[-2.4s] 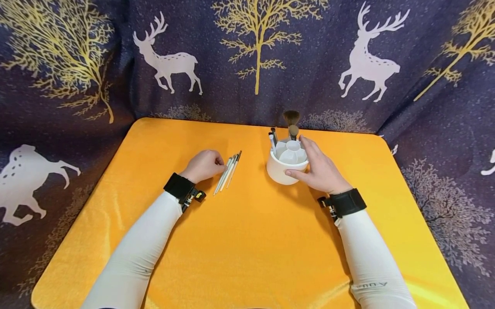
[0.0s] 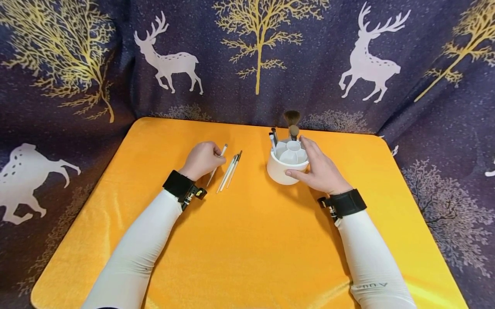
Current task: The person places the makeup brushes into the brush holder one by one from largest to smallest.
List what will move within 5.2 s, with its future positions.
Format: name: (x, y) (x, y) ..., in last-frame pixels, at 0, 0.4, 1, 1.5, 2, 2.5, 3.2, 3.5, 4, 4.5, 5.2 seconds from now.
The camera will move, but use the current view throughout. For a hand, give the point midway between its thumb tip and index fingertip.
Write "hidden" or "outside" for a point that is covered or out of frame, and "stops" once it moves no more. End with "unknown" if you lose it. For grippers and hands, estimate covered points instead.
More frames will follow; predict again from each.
slim white makeup brush with flat brown tip: (217, 165) (222, 157) (233, 146) (244, 140) (252, 137) (260, 133) (272, 130) (276, 130) (279, 134) (281, 141) (277, 148)
left hand: (219, 159) (221, 150) (232, 140) (243, 133) (251, 131) (259, 128) (270, 124) (275, 123) (279, 127) (282, 132) (276, 128)

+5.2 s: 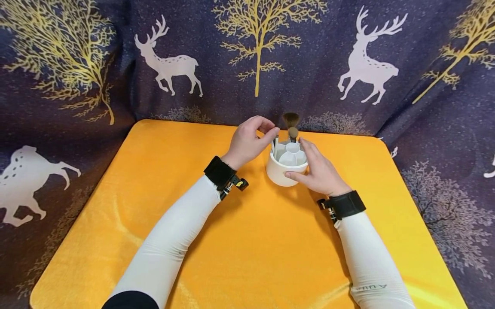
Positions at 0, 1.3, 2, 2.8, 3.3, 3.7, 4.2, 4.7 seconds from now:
left hand: (275, 130) (242, 141) (226, 149) (225, 164) (225, 168) (224, 172) (220, 174) (219, 174)

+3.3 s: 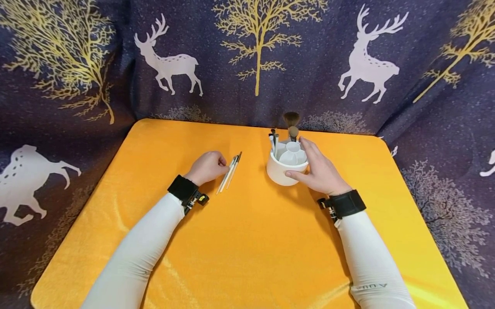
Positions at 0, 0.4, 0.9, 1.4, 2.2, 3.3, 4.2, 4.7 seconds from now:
slim white makeup brush with rounded gray tip: (227, 174) (224, 176) (220, 177) (219, 177) (220, 171) (225, 158) (239, 147) (248, 142)
left hand: (225, 167) (224, 171) (220, 173) (219, 173) (219, 166) (225, 152) (239, 144) (247, 139)

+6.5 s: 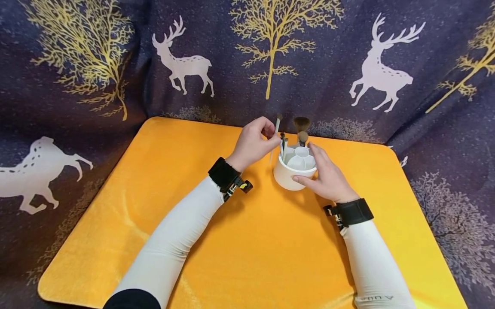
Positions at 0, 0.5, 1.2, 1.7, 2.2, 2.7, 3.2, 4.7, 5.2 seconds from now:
slim white makeup brush with rounded gray tip: (275, 138) (283, 134) (290, 136) (290, 149) (284, 160) stops
left hand: (275, 135) (282, 132) (290, 132) (293, 136) (286, 133) (273, 132) (263, 134) (237, 149) (238, 159)

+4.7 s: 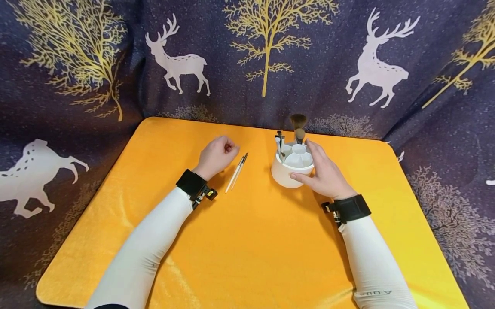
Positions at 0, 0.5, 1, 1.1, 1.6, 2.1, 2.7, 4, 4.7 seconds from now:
slim white makeup brush with small dark tip: (235, 174) (235, 174) (235, 174) (235, 174) (235, 174) (232, 175) (230, 174) (238, 160) (242, 153)
left hand: (235, 148) (236, 158) (236, 165) (236, 166) (236, 167) (235, 169) (234, 171) (238, 154) (242, 148)

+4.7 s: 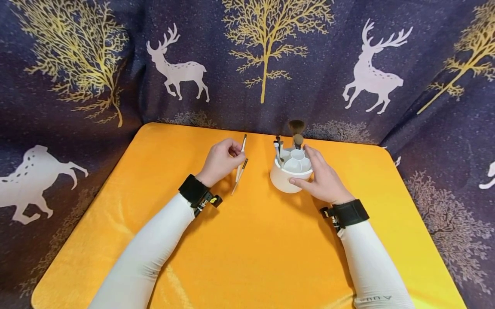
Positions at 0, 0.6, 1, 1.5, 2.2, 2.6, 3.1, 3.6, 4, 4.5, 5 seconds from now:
slim white makeup brush with small dark tip: (241, 158) (249, 152) (256, 147) (262, 142) (271, 138) (278, 137) (283, 136) (287, 138) (288, 149) (285, 162) (285, 162)
left hand: (241, 153) (249, 147) (255, 144) (261, 138) (273, 133) (278, 132) (284, 132) (288, 133) (291, 135) (286, 133) (271, 134)

